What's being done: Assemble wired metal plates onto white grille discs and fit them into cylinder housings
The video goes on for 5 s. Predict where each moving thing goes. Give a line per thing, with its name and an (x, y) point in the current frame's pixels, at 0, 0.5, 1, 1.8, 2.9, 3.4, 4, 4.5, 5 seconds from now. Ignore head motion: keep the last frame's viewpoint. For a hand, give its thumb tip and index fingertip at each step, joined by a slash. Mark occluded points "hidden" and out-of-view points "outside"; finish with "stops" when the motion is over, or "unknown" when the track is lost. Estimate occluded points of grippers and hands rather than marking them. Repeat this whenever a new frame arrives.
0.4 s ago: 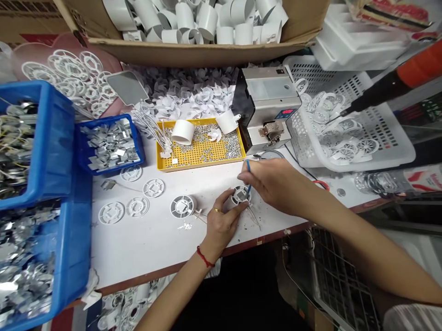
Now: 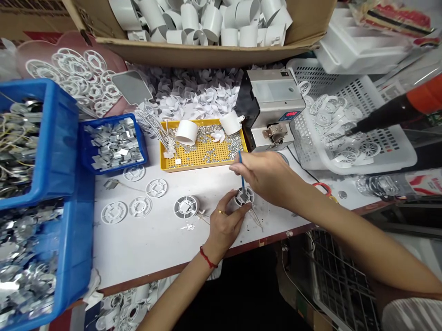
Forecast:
thin blue-handled brush: (242, 172) (294, 187) (249, 173) (295, 174) (303, 204) (286, 223) (285, 213) (291, 223) (291, 224)
left hand: (243, 211)/(250, 204) (245, 200)/(245, 198) (249, 190)/(237, 179) (247, 203)/(234, 179) (248, 204)/(233, 180) stops
right hand: (229, 166)/(241, 177) (323, 189)/(305, 189) (272, 179)/(258, 179) (302, 175)/(295, 180) (323, 202)/(304, 201) (290, 227)/(277, 224) (287, 214)/(281, 221) (293, 222)/(285, 226) unknown

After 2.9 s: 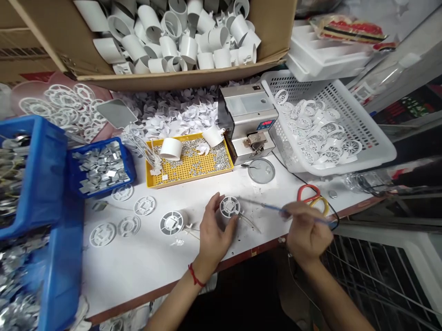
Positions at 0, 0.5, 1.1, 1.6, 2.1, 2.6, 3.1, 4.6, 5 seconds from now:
thin blue-handled brush: (285, 211) (265, 234) (263, 224) (272, 233) (273, 234) (275, 235) (281, 177) (237, 246) (236, 243)
white cylinder housing with grille disc: (173, 222) (173, 222) (173, 222) (173, 222) (173, 222) (173, 222) (173, 222) (202, 222) (200, 222)
left hand: (235, 215)/(218, 193) (236, 217)/(219, 195) (236, 217)/(219, 196) (236, 217)/(220, 196) (237, 216)/(219, 196) (236, 216)/(219, 196) (227, 218)/(205, 191) (211, 228)/(185, 212) (211, 228)/(185, 213)
right hand: (301, 209)/(286, 208) (268, 238)/(256, 236) (265, 225)/(259, 232) (275, 232)/(266, 237) unknown

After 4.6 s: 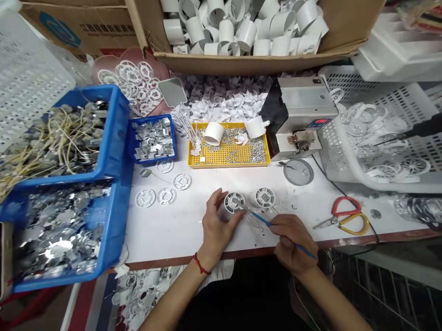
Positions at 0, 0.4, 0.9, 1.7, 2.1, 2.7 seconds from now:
thin blue-handled brush: (278, 231) (275, 228) (258, 217) (273, 226) (278, 228) hidden
right hand: (283, 238)/(269, 232) (281, 230)/(268, 228) (257, 215)/(251, 222) (277, 227)/(265, 232) (285, 231)/(272, 231) unknown

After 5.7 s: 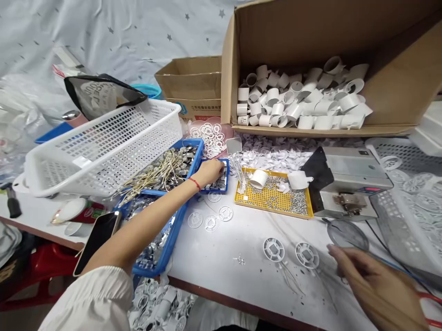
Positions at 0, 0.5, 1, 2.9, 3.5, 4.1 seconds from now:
small shiny metal plate: hidden hidden hidden (191, 190) (260, 243) (323, 251)
left hand: (221, 175)/(222, 174) (181, 167)/(185, 166) (183, 171)/(187, 171) (213, 209)/(210, 199) (264, 247)/(260, 245) (310, 266)/(304, 233)

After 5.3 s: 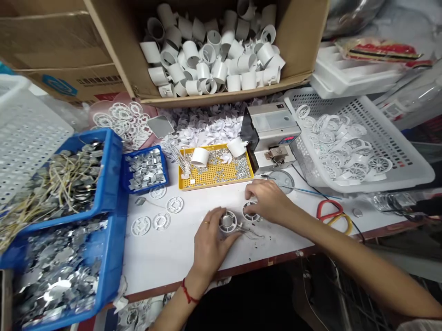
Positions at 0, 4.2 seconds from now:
white cylinder housing with grille disc: (228, 222) outside
left hand: (240, 226)/(230, 207) (2, 199)/outside
right hand: (244, 209)/(245, 200) (231, 227)/(230, 226)

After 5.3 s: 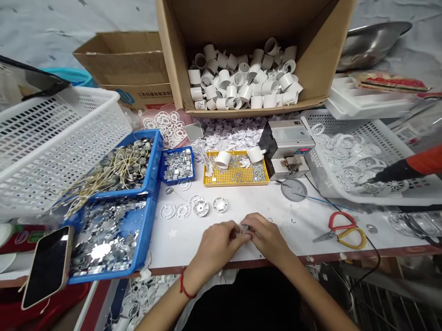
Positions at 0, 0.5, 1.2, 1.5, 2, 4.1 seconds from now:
white cylinder housing with grille disc: (220, 204) (220, 204) (236, 218) (236, 219) (240, 222) (212, 227)
gray metal plate with wire: (244, 228) (250, 230) (268, 225) (264, 229) (245, 218) hidden
left hand: (242, 231)/(238, 236) (246, 240)/(249, 241) (244, 230)/(237, 211) (246, 231)/(237, 212) (239, 227)/(242, 211) (76, 176)/(77, 171)
right hand: (250, 229)/(241, 227) (249, 234)/(246, 226) (268, 229)/(263, 219) (265, 232)/(260, 223) (244, 221)/(244, 215) unknown

